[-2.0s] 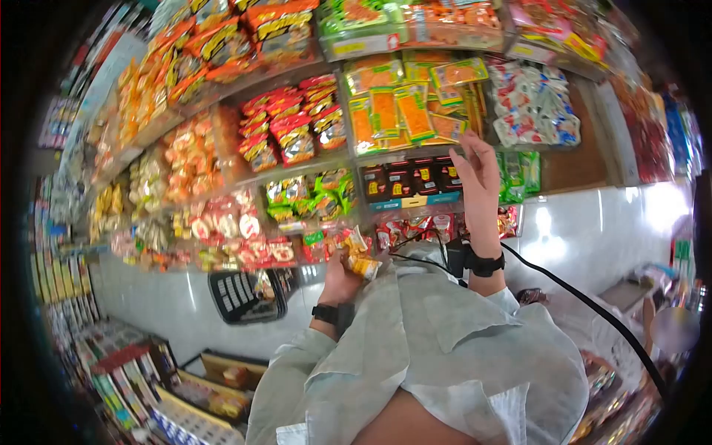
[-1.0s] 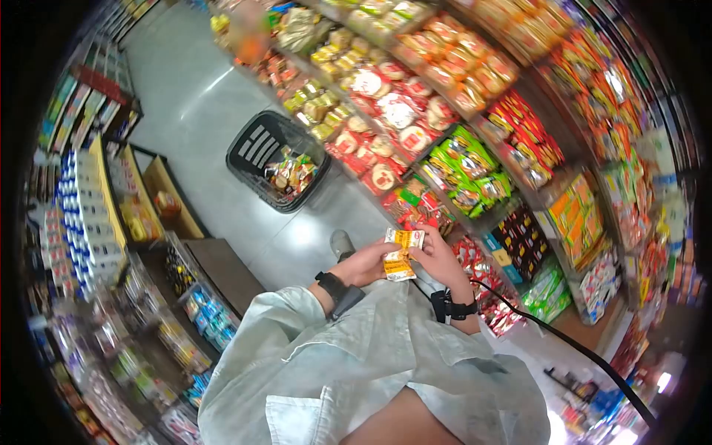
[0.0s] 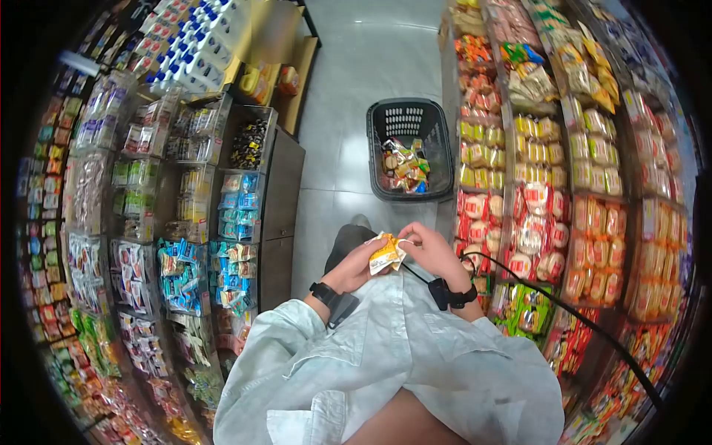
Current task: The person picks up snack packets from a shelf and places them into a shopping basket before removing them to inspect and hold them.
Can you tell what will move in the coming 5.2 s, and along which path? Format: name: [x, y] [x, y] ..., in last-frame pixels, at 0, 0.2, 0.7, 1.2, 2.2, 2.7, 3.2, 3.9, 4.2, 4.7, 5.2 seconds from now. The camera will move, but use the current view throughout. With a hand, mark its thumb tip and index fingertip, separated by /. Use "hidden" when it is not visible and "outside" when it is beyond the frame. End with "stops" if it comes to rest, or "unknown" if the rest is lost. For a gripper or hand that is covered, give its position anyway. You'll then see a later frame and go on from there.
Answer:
pair of yellow-and-white snack packets: [386, 254] [376, 231] [302, 144] [295, 75] outside outside outside outside outside outside outside
left hand: [383, 238]/[395, 243] [366, 212]/[379, 218] [284, 123]/[299, 127] [282, 59]/[296, 64] outside outside outside outside outside outside outside
right hand: [402, 245]/[404, 237] [387, 217]/[390, 210] [286, 131]/[292, 118] [293, 59]/[295, 55] outside outside outside outside outside outside outside

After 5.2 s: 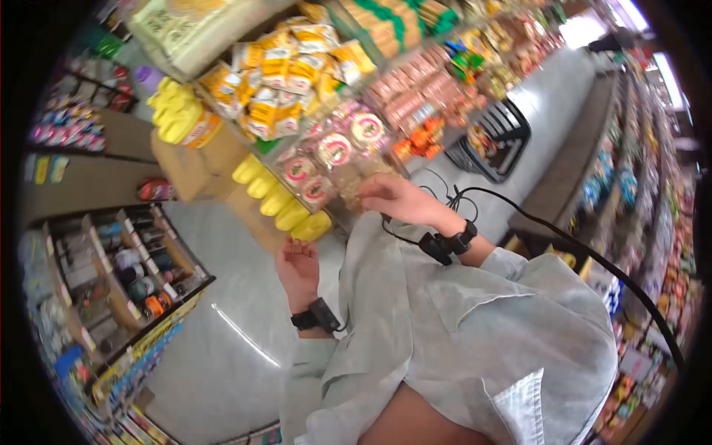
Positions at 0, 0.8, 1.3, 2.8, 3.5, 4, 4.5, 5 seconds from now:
left hand: [287, 241]/[291, 240] [420, 209]/[423, 212] [526, 214]/[526, 218] [489, 171]/[476, 164] [486, 173]/[474, 166] [487, 172]/[475, 166] [490, 165]/[478, 158] [489, 165]/[477, 158]
right hand: [368, 205]/[361, 195] [502, 241]/[498, 231] [556, 225]/[552, 218] [469, 147]/[471, 138] [472, 145]/[471, 136] [473, 148]/[472, 138] [476, 161]/[468, 148] [468, 162]/[463, 161]

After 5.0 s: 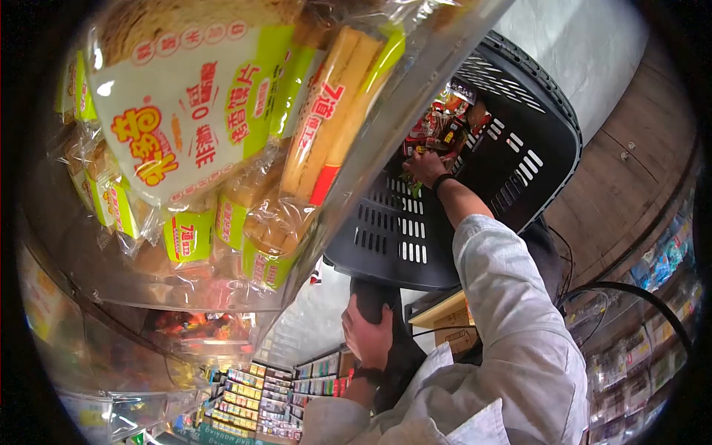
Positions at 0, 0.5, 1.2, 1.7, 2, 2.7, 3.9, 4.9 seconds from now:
bright green snack bag: [413, 184] [406, 173] outside hidden hidden outside outside outside
left hand: [385, 307]/[355, 296] [380, 306]/[351, 295] [354, 414]/[339, 362] unknown
right hand: [415, 170]/[407, 164] [421, 167]/[410, 154] outside unknown

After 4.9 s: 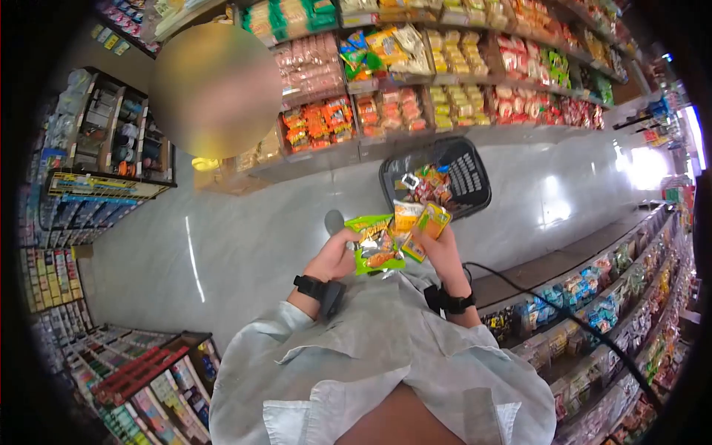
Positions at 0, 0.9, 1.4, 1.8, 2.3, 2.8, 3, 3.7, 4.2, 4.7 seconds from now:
bright green snack bag: [375, 245] [320, 228] [231, 212] [204, 168] [181, 92] [190, 129] [186, 140] [272, 248] [366, 318] [503, 299]
single yellow-and-white snack packet: [406, 217] [349, 201] [255, 183] [221, 131] [202, 40] [184, 44] [184, 44] hidden hidden hidden
flat orange snack packet with yellow-green border: [426, 229] [365, 209] [259, 179] [223, 118] [205, 38] [209, 105] [199, 125] [299, 252] [390, 330] [517, 312]
flat orange snack packet with yellow-green border: hidden hidden hidden hidden hidden hidden hidden [262, 233] [377, 257] [487, 275]
dark snack packet with silver edges: hidden [335, 255] [247, 235] [217, 183] [190, 102] [185, 149] [196, 170] [251, 258] [334, 322] [467, 290]
left hand: [359, 231]/[378, 218] [303, 221]/[319, 213] [218, 209]/[235, 200] [191, 168]/[207, 160] [163, 91]/[179, 81] [186, 120]/[199, 118] [189, 133]/[201, 133] [255, 251]/[277, 242] [339, 315]/[368, 309] [479, 289]/[494, 289]
right hand: [415, 229]/[420, 209] [352, 215]/[353, 196] [248, 185]/[252, 178] [215, 123]/[216, 117] [196, 41]/[200, 35] [199, 109]/[208, 103] [187, 132]/[199, 123] [280, 248]/[295, 235] [378, 321]/[386, 315] [512, 300]/[512, 298]

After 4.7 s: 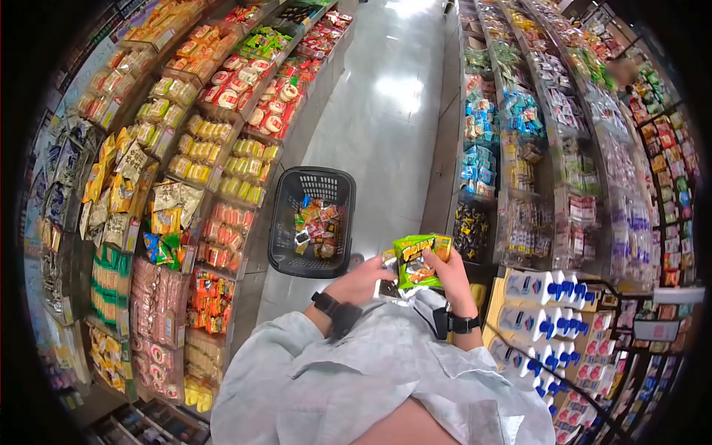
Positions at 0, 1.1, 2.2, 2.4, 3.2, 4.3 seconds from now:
bright green snack bag: [417, 264] [412, 104] [319, 47] [303, 50] [281, 39] [281, 39]
flat orange snack packet with yellow-green border: [442, 249] [429, 81] [326, 26] [313, 27] [289, 13] outside
flat orange snack packet with yellow-green border: [389, 261] [405, 97] [302, 45] [300, 41] [284, 13] [288, 14]
dark snack packet with silver edges: [392, 289] [418, 108] [316, 48] [313, 42] [298, 11] [302, 13]
left hand: [395, 280]/[408, 257] [412, 101]/[410, 100] [308, 42]/[305, 46] [304, 37]/[300, 42] [290, 10]/[285, 14] [297, 12]/[291, 16]
right hand: [426, 251]/[425, 247] [422, 72]/[419, 76] [318, 25]/[317, 27] [307, 25]/[304, 27] [288, 3]/[289, 6] [301, 3]/[292, 6]

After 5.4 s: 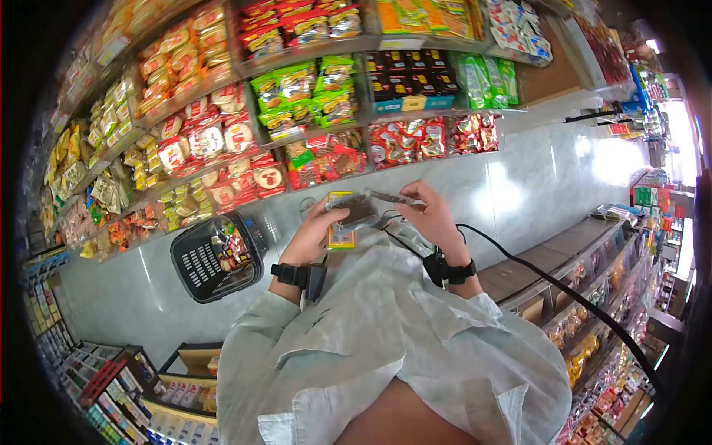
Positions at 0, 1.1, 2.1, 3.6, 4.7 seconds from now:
flat orange snack packet with yellow-green border: [340, 222] [403, 168] [409, 118] [366, 136] [440, 136]
dark snack packet with silver edges: [354, 210] [412, 154] [410, 103] hidden hidden
dark snack packet with silver edges: [395, 199] [448, 136] [454, 76] [408, 75] [408, 75]
left hand: [347, 210]/[353, 196] [410, 151]/[411, 142] [405, 99]/[401, 99] [369, 131]/[362, 124] [424, 148]/[424, 144]
right hand: [398, 206]/[403, 195] [452, 139]/[453, 136] [457, 87]/[455, 78] [421, 98]/[416, 88] [451, 134]/[452, 130]

